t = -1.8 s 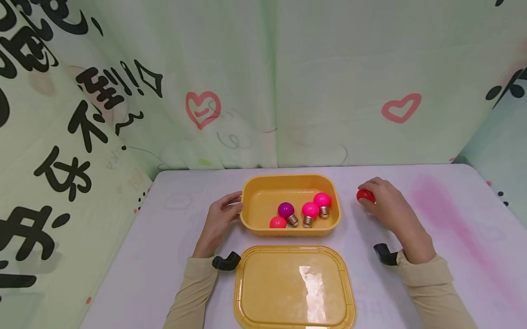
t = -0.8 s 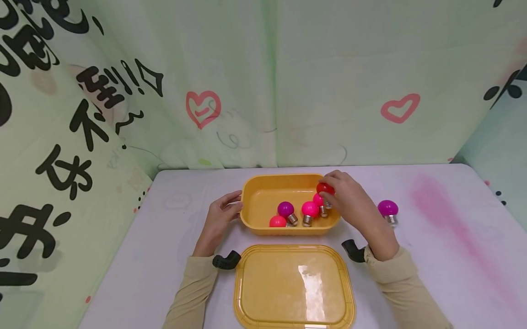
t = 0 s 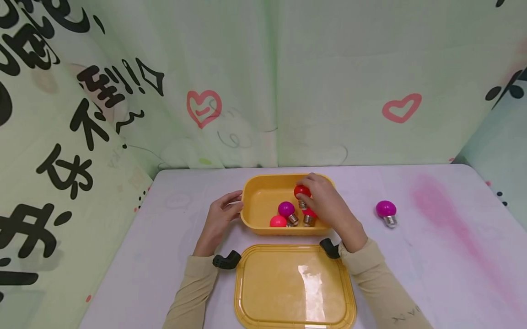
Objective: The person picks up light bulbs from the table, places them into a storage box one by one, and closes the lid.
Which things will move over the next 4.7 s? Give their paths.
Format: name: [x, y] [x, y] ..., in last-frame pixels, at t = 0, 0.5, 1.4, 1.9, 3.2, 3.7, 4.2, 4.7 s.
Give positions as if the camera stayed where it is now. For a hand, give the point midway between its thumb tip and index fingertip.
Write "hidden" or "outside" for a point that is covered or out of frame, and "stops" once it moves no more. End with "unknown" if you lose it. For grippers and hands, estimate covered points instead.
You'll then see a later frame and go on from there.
right hand: [303, 193] [299, 193] [298, 194] [301, 194] [352, 191] [373, 196] [384, 203] [386, 208]

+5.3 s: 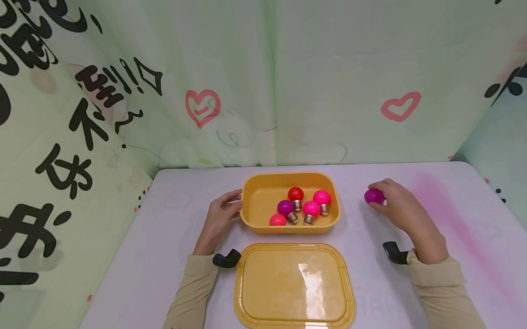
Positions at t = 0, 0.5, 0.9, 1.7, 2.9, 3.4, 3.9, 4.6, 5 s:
purple light bulb: [375, 196] [360, 191] [343, 188] [298, 188] [267, 202] [263, 204] [261, 207] [259, 209] [259, 212]
right hand: [373, 198] [358, 192] [342, 189] [301, 191] [271, 203] [266, 204] [265, 206] [262, 208] [266, 208]

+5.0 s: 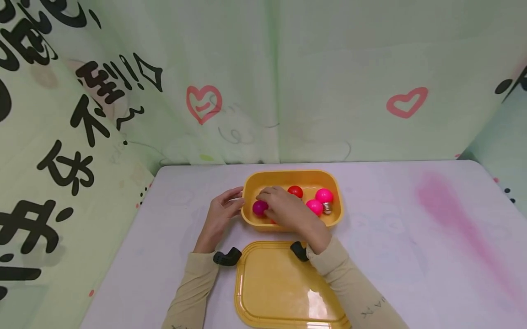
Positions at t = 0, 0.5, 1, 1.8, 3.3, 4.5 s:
left hand: [252, 193] [249, 192] [244, 197] [243, 217] [247, 250] [250, 257]
right hand: [268, 205] [281, 203] [302, 204] [344, 214] [346, 250] [344, 256]

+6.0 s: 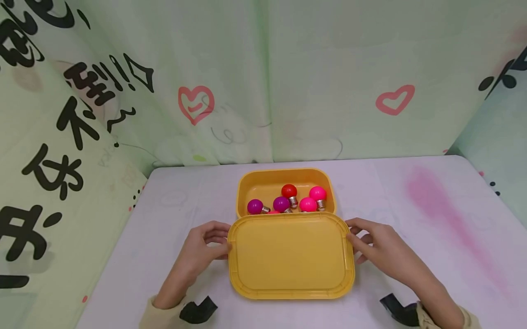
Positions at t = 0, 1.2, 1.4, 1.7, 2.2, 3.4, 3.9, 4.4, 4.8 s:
yellow plastic box lid: [291, 256] [287, 219] [287, 215] [287, 210] [288, 203] [292, 198] [291, 195] [288, 197] [287, 195]
left hand: [240, 235] [234, 207] [233, 204] [231, 199] [229, 193] [240, 201] [242, 203] stops
right hand: [347, 233] [350, 203] [351, 202] [353, 197] [356, 194] [351, 197] [351, 189] [345, 191] [341, 189]

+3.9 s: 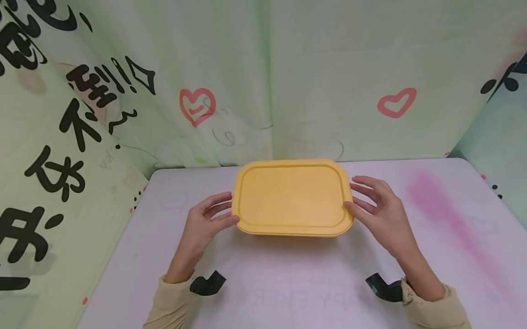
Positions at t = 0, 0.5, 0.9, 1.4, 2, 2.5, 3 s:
right hand: [352, 191] [346, 193] [342, 191] [338, 188] stops

